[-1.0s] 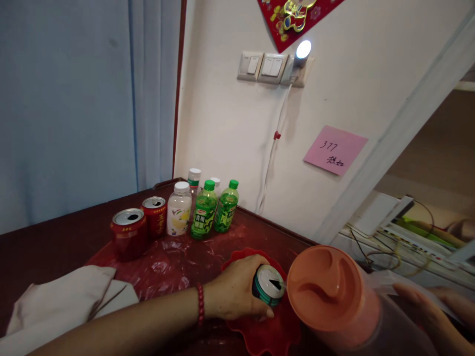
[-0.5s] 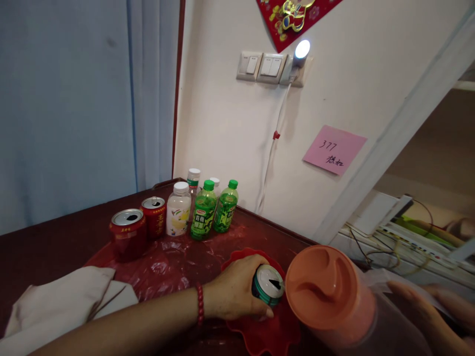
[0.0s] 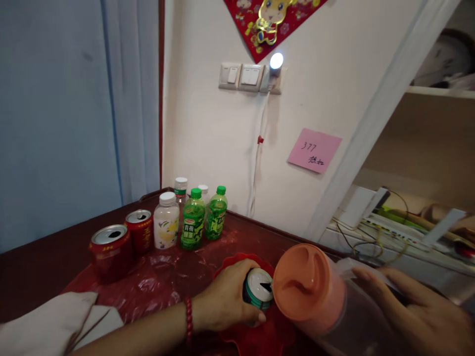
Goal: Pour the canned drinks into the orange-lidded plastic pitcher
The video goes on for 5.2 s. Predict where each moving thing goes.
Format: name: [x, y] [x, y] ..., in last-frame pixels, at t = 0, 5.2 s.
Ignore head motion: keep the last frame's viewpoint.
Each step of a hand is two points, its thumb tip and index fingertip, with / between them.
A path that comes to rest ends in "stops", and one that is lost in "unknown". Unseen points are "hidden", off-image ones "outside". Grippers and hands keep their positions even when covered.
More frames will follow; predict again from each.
red drink can: [112, 253] [196, 231]
left hand: [265, 327]/[262, 280] [218, 237]/[200, 208]

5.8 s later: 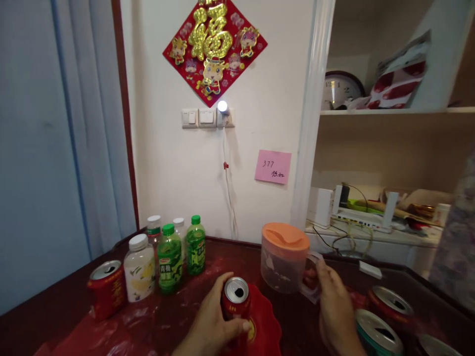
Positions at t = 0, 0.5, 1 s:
left hand: [248, 327]/[235, 275] [218, 324]/[225, 283] [201, 311]/[211, 295]
right hand: [320, 260]/[311, 265] [320, 268]/[317, 285] [317, 270]/[318, 287]

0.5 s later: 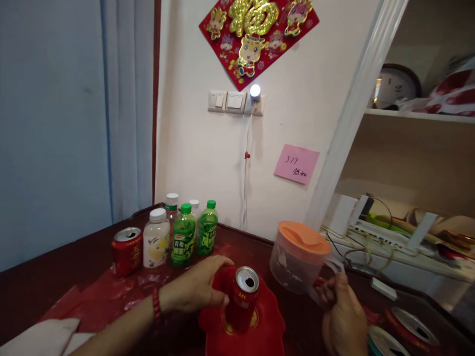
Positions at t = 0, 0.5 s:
left hand: [227, 303]/[235, 267] [208, 287]/[218, 276]

